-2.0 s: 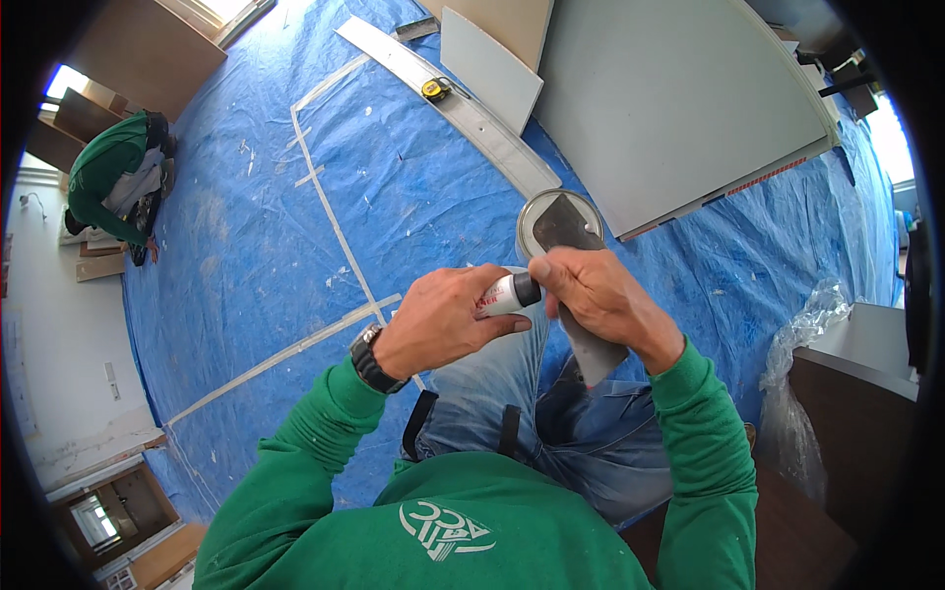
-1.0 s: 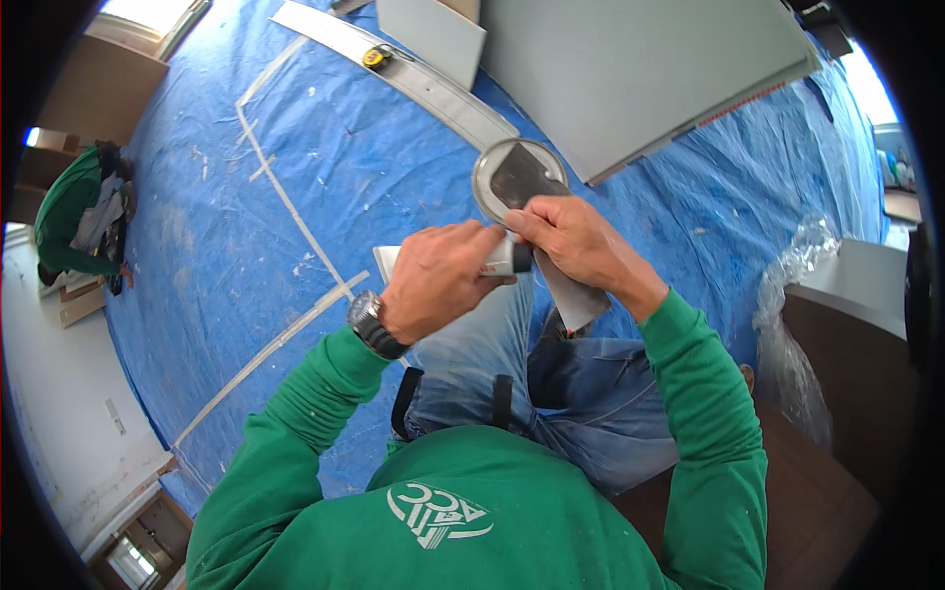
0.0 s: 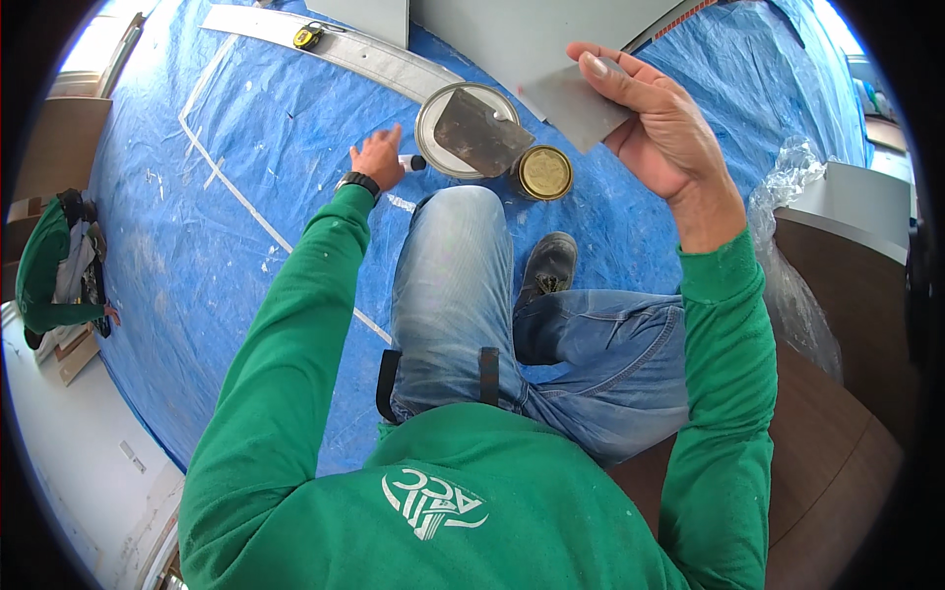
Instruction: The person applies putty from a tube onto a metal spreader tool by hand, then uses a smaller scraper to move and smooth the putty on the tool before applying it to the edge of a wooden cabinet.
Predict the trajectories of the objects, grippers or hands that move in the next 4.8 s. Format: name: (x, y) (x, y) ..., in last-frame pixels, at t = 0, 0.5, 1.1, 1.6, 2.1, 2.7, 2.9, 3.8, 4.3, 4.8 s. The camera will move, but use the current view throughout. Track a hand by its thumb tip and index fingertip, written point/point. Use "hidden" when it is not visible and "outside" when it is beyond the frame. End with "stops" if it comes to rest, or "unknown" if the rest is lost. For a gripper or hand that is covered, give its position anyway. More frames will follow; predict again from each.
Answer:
white putty tube with black cap: (396, 162) (364, 174) (364, 174) hidden hidden hidden hidden hidden hidden hidden
large dark metal spreader plate: (480, 134) (486, 145) (287, 33) hidden hidden hidden hidden hidden hidden hidden
small gray metal scraper: (576, 103) (575, 63) outside hidden hidden hidden hidden hidden hidden hidden
left hand: (405, 158)/(398, 130) (482, 162)/(438, 124) (264, 63)/(305, 44) unknown
right hand: (594, 48)/(574, 58) (592, 41)/(583, 33) (599, 14)/outside unknown

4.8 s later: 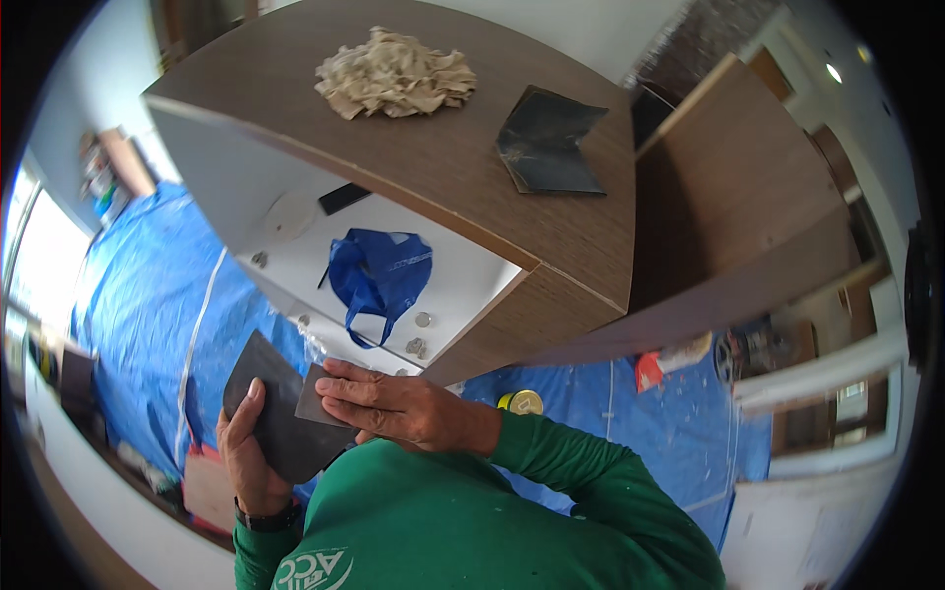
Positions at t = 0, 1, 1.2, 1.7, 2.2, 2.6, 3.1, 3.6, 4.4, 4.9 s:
large dark metal spreader plate: (283, 410) (228, 329) (259, 330) (289, 301) (254, 291) (238, 311) (212, 311) (211, 318) (210, 323) (220, 326)
small gray metal scraper: (317, 397) (295, 352) (333, 354) (346, 360) (283, 323) (264, 325) (248, 311) (246, 315) (227, 314) (256, 331)
left hand: (252, 386)/(258, 369) (212, 319)/(225, 302) (249, 319)/(264, 305) (294, 288)/(321, 280) (252, 278)/(284, 265) (236, 297)/(256, 292) (210, 289)/(226, 286) (210, 309)/(227, 294) (209, 303)/(221, 302) (209, 307)/(224, 303)
right hand: (361, 432)/(322, 405) (311, 385)/(293, 353) (351, 394)/(327, 362) (350, 391)/(336, 364) (288, 356)/(271, 333) (280, 350)/(258, 324) (256, 336)/(237, 316) (257, 339)/(236, 319) (225, 368)/(214, 331) (264, 384)/(258, 345)

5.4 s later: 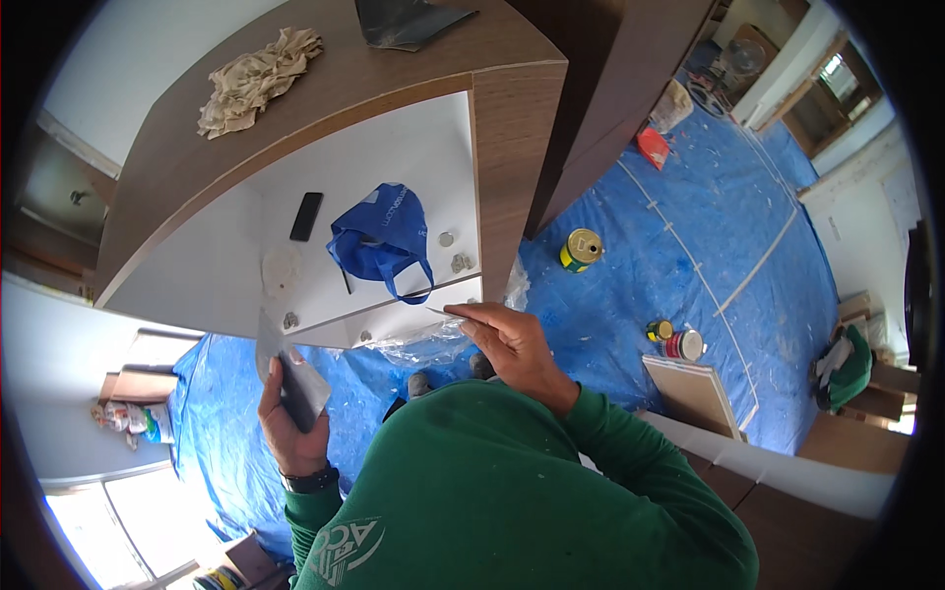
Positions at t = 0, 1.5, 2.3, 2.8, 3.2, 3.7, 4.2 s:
large dark metal spreader plate: (294, 375) (229, 431) (253, 443) (230, 455) (233, 458) (242, 450) (248, 437)
small gray metal scraper: (450, 313) (253, 415) (253, 430) (235, 431) (244, 444) (243, 445) (229, 439)
left hand: (272, 364)/(279, 353) (221, 423)/(227, 409) (240, 437)/(248, 426) (218, 448)/(226, 437) (222, 451)/(228, 439) (235, 447)/(237, 435) (238, 439)/(241, 429)
right hand: (470, 329)/(454, 311) (272, 425)/(252, 425) (274, 437)/(249, 438) (251, 435)/(231, 441) (259, 447)/(240, 452) (256, 448)/(243, 451) (262, 451)/(231, 447)

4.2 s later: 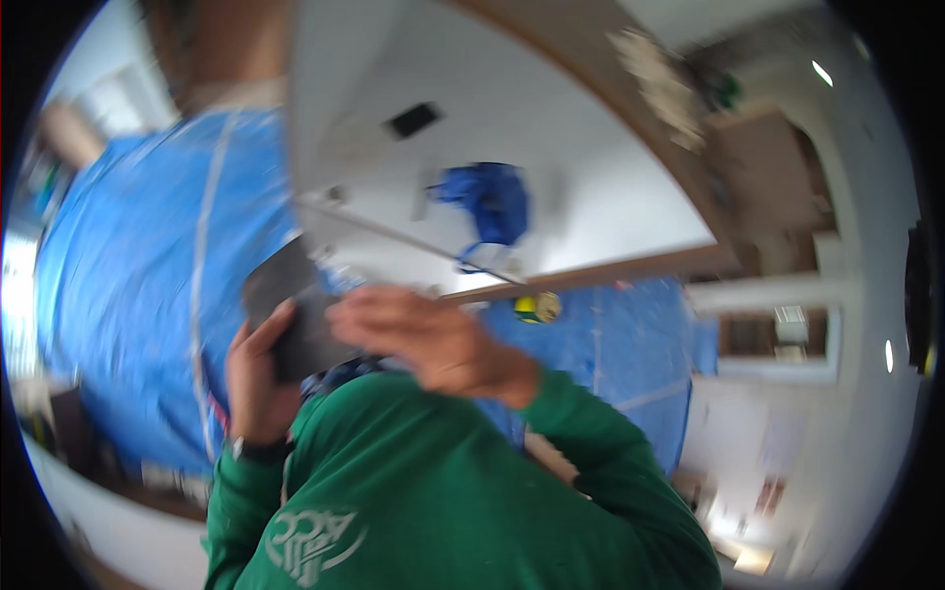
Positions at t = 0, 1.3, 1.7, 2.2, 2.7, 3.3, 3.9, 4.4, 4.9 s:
large dark metal spreader plate: (298, 313) (386, 287) (425, 300) (410, 292) (232, 195) (190, 112) (215, 95) (186, 45) (177, 62)
small gray metal scraper: (334, 314) (510, 334) (543, 335) (536, 324) (328, 178) (252, 98) (257, 94) (168, 83) (189, 102)
left hand: (283, 308)/(288, 294) (372, 276)/(377, 269) (424, 291)/(425, 280) (407, 274)/(409, 263) (225, 179)/(242, 168) (187, 95)/(210, 88) (213, 78)/(238, 75) (181, 34)/(203, 30) (176, 46)/(200, 48)
right hand: (395, 356)/(346, 331) (516, 341)/(508, 326) (548, 343)/(544, 325) (548, 336)/(550, 313) (385, 231)/(374, 195) (265, 149)/(226, 113) (246, 148)/(243, 112) (155, 124)/(162, 78) (171, 145)/(178, 107)

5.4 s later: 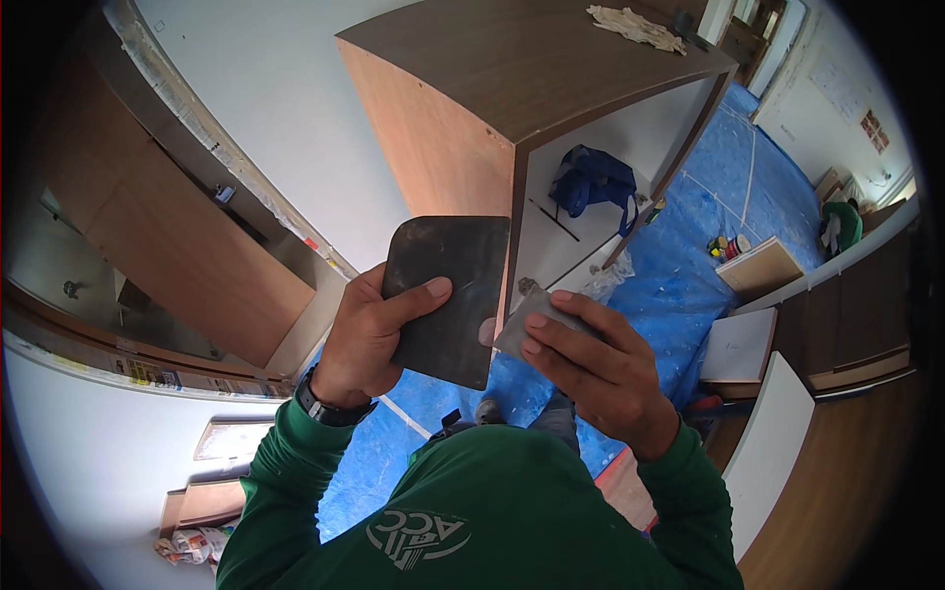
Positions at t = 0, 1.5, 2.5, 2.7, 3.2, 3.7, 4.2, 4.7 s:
large dark metal spreader plate: (446, 301) (473, 31) stops
small gray metal scraper: (533, 322) (516, 173) (509, 169) (514, 172) (501, 172) (517, 169) (511, 174) (504, 170)
left hand: (443, 285)/(457, 268) outside/(458, 24) stops
right hand: (544, 366)/(532, 345) (505, 219)/(508, 177) (510, 214)/(516, 176) (522, 218)/(526, 178) (517, 215)/(518, 179) (509, 208)/(512, 174) (519, 217)/(524, 183) (515, 213)/(516, 179)

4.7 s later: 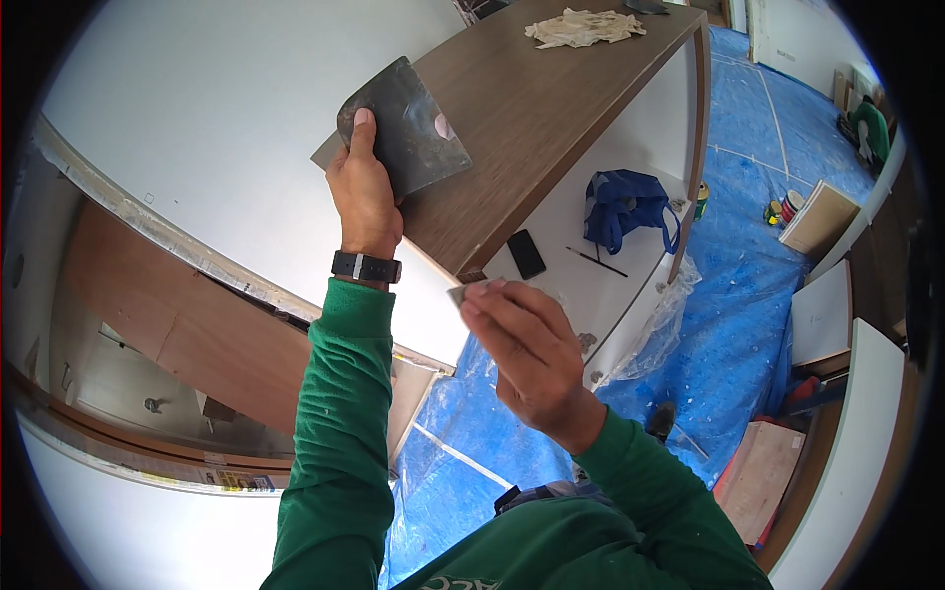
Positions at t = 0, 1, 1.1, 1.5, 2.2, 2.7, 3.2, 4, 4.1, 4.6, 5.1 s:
large dark metal spreader plate: (403, 130) (399, 131) (398, 131) (395, 133) (393, 135) (317, 134) (615, 366) (699, 285) (701, 282) (696, 249) (665, 216)
small gray metal scraper: (467, 294) (489, 285) (482, 277) (537, 316) (494, 309) (594, 396) (690, 390) (743, 324) (750, 314) (760, 205) (731, 195)
left hand: (361, 112)/(385, 125) (359, 113)/(381, 124) (357, 114)/(379, 124) (356, 111)/(376, 125) (358, 112)/(372, 123) (303, 123)/(314, 135) (599, 358)/(592, 345) (686, 266)/(687, 273) (688, 262)/(690, 272) (685, 237)/(683, 241) (659, 207)/(656, 209)
right hand: (495, 332)/(480, 301) (510, 326)/(499, 297) (502, 331)/(490, 301) (542, 306)/(530, 287) (527, 290)/(509, 288) (611, 389)/(598, 388) (704, 407)/(688, 382) (752, 330)/(745, 320) (752, 319)/(748, 309) (764, 208)/(759, 207) (737, 197)/(730, 190)

